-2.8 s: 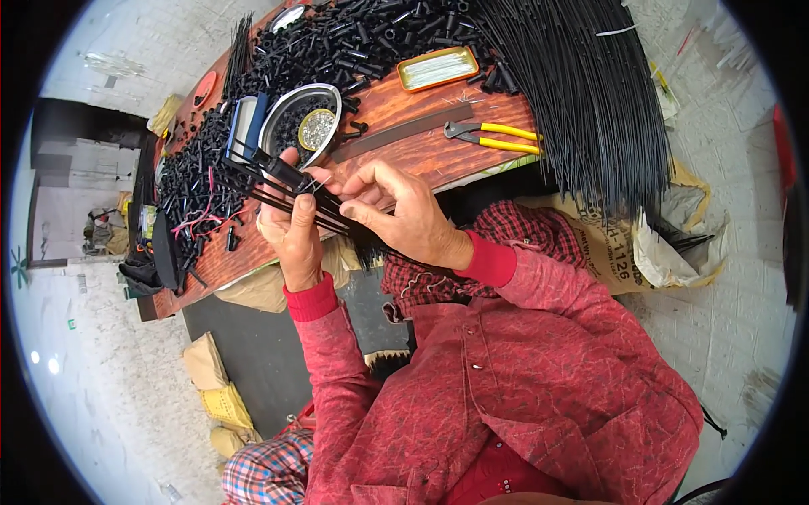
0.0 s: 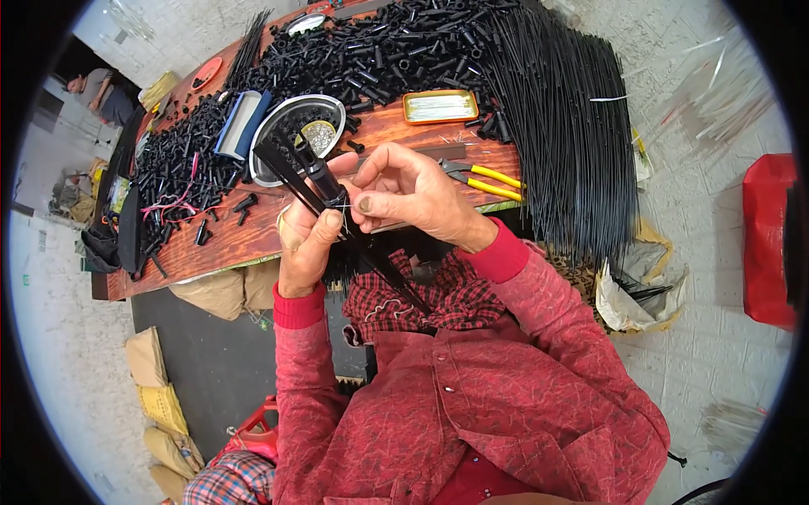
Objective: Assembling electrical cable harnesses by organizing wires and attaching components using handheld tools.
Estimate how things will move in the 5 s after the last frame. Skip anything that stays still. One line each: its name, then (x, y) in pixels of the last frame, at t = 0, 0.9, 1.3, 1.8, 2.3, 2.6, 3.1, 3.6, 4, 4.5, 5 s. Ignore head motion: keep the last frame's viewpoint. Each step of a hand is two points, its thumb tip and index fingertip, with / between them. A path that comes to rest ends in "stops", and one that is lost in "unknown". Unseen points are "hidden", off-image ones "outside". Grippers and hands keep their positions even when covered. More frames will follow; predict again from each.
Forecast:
black umbrella rib assembly: (338, 206) (340, 198) (349, 206) (345, 210) (317, 218) (344, 210) (342, 209) (359, 209) (365, 203) stops
yellow-handled end-cutting pliers: (478, 177) (478, 177) (478, 177) (478, 177) (465, 175) (469, 181) (472, 166) (447, 199) (440, 189) (445, 183) (447, 184)
left hand: (337, 209)/(344, 161) (348, 203)/(347, 159) (356, 206)/(351, 158) (352, 207)/(348, 171) (324, 214)/(320, 178) (349, 210)/(344, 168) (349, 205)/(341, 163) (368, 207)/(371, 180) (375, 202)/(371, 177) (379, 202)/(374, 177) (382, 201)/(376, 177)
right hand: (361, 199)/(359, 183) (359, 198)/(370, 188) (378, 208)/(375, 195) (375, 210)/(380, 204) (466, 184)/(472, 162) (479, 193)/(483, 179) (485, 179)/(491, 177) (457, 220)/(470, 214) (478, 202)/(460, 184) (485, 197)/(460, 181) (485, 194)/(467, 181)

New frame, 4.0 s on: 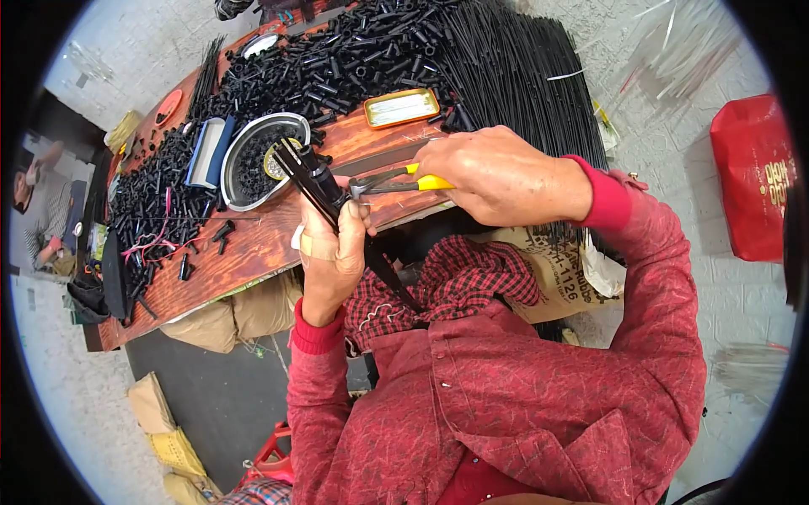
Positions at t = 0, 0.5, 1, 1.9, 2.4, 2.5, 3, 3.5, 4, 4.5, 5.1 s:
black umbrella rib assembly: (341, 205) (342, 204) (345, 201) (353, 216) (329, 211) (329, 214) (326, 202) (324, 203) (344, 202) (365, 220) (354, 220)
yellow-handled end-cutting pliers: (412, 179) (417, 173) (419, 174) (438, 210) (417, 186) (416, 190) (411, 177) (408, 181) (422, 175) (446, 202) (435, 197)
left hand: (351, 203)/(343, 179) (354, 202)/(347, 178) (357, 200)/(348, 177) (365, 219)/(357, 188) (348, 215)/(341, 183) (346, 215)/(341, 184) (346, 202)/(343, 174) (341, 206)/(339, 178) (358, 202)/(355, 179) (382, 223)/(379, 184) (377, 224)/(375, 192)
right hand: (452, 188)/(432, 173) (457, 182)/(431, 170) (457, 179)/(438, 169) (422, 201)/(456, 231) (453, 223)/(438, 164) (454, 221)/(439, 167) (450, 212)/(447, 161) (451, 214)/(442, 160) (459, 202)/(444, 153) (475, 213)/(467, 216) (460, 208)/(444, 214)

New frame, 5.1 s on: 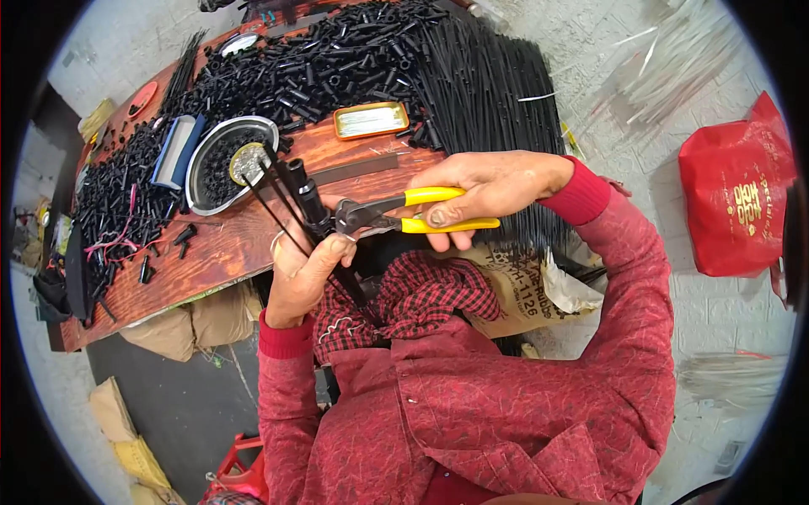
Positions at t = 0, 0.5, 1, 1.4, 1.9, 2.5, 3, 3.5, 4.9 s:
black umbrella rib assembly: (321, 230) (319, 226) (312, 226) (300, 231) (298, 233) (287, 236) (288, 240) (290, 244) (292, 222)
yellow-handled end-cutting pliers: (404, 211) (400, 212) (393, 211) (379, 228) (376, 221) (365, 225) (366, 233) (347, 186) (319, 188)
left hand: (344, 235)/(343, 203) (339, 233)/(339, 200) (334, 232)/(329, 201) (322, 238)/(317, 196) (320, 240)/(317, 198) (305, 244)/(307, 204) (303, 251)/(308, 208) (308, 255)/(298, 194) (304, 217)/(293, 180)
right hand: (429, 224)/(411, 228) (422, 223)/(404, 227) (413, 229)/(406, 233) (389, 233)/(391, 246) (392, 229)/(384, 238) (380, 233)/(373, 244) (370, 243)/(383, 258) (347, 246)/(349, 229) (315, 211)/(317, 192)

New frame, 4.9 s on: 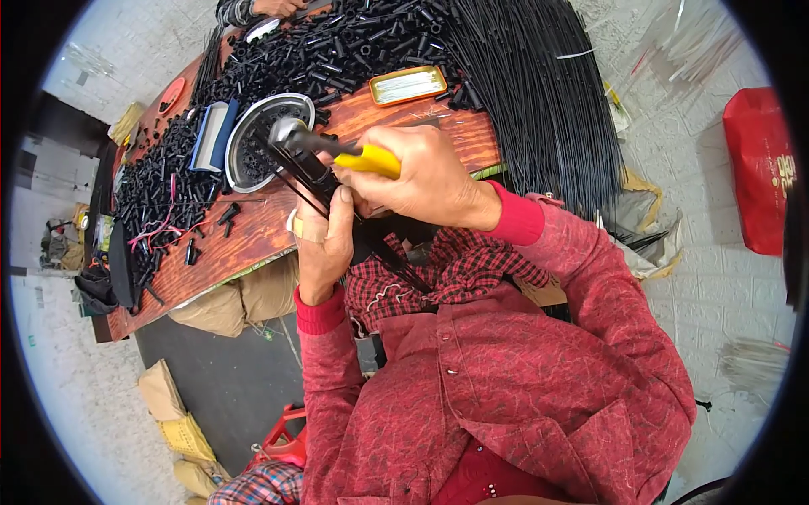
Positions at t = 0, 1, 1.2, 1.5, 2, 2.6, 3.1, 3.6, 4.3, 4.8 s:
black umbrella rib assembly: (329, 192) (334, 200) (342, 200) (349, 180) (341, 183) (366, 148) (375, 127) (336, 180) (340, 191) (329, 193)
yellow-handled end-cutting pliers: (351, 155) (411, 171) (416, 166) (422, 154) (419, 156) (430, 119) (374, 171) (436, 148) (420, 173) (417, 187)
left hand: (340, 186)/(325, 150) (350, 201)/(348, 163) (355, 197)/(355, 165) (360, 185)/(358, 162) (357, 186)/(356, 165) (377, 152)/(349, 138) (406, 165)/(399, 149) (351, 178)/(351, 148) (359, 193)/(360, 159) (351, 205)/(355, 166)
right hand: (350, 178)/(350, 159) (445, 180)/(425, 176) (457, 178)/(427, 172) (461, 150)/(415, 140) (444, 158)/(414, 147) (439, 146)/(423, 135) (391, 184)/(362, 166) (442, 157)/(425, 151) (444, 189)/(426, 166) (428, 208)/(438, 202)

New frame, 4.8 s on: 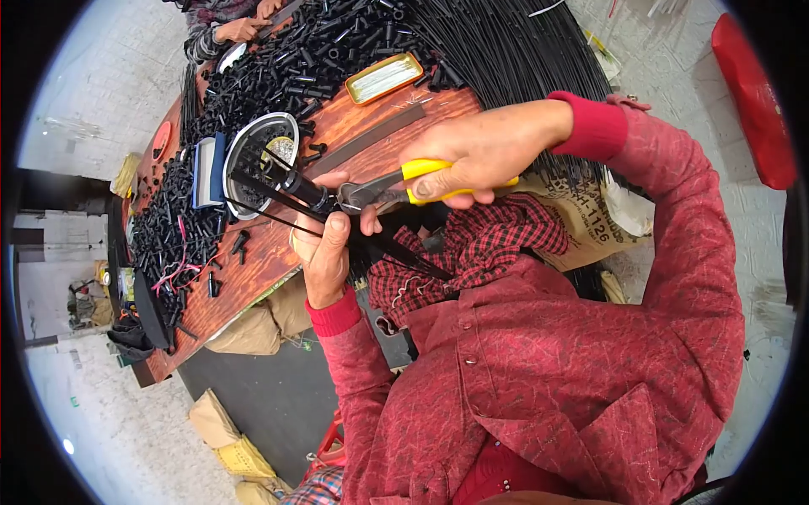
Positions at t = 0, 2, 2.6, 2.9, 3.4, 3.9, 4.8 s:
yellow-handled end-cutting pliers: (407, 183) (404, 179) (411, 186) (408, 186) (400, 197) (400, 188) (380, 161)
left hand: (344, 215)/(343, 174) (347, 199)/(347, 167) (348, 208)/(349, 178) (343, 208)/(347, 178) (335, 214)/(342, 177) (303, 211)/(317, 163) (276, 205)/(306, 172)
right hand: (421, 203)/(432, 194) (450, 209)/(452, 177) (458, 208)/(424, 203) (452, 207)/(425, 207) (424, 209)/(437, 236) (418, 206)/(422, 219) (410, 177)/(403, 185)

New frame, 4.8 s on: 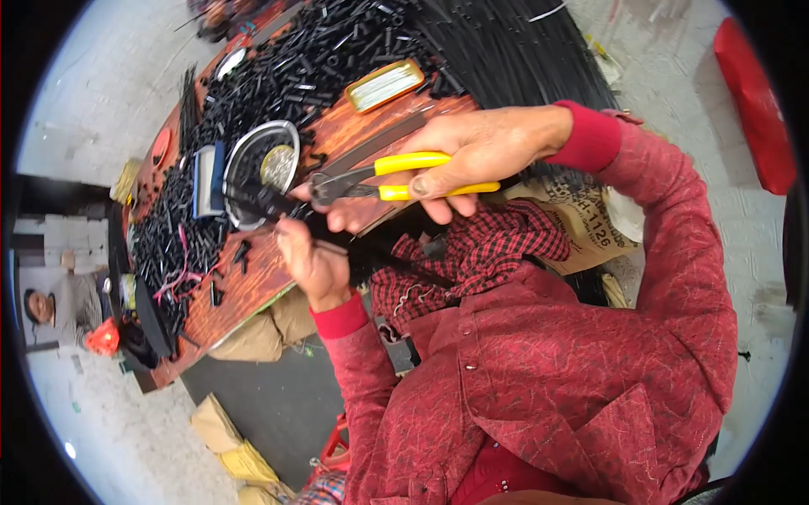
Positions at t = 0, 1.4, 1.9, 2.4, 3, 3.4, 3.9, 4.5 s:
black umbrella rib assembly: (316, 225) (275, 239) (276, 236) (276, 244) (290, 233) (311, 233) (313, 223) (320, 229)
yellow-handled end-cutting pliers: (379, 178) (289, 162) (287, 168) (263, 161) (272, 156) (301, 198) (332, 219) (339, 166)
left hand: (276, 223)/(305, 188) (271, 239)/(276, 212) (274, 239)/(281, 213) (258, 240)/(265, 216) (274, 219)/(268, 200) (298, 210)/(283, 193) (317, 217)/(297, 191) (324, 212)/(303, 189)
right hand: (411, 194)/(404, 200) (296, 152)/(297, 147) (293, 158)/(291, 154) (278, 163)/(280, 152) (277, 185)/(288, 188) (312, 208)/(304, 188) (344, 216)/(332, 198) (333, 203)/(332, 196)

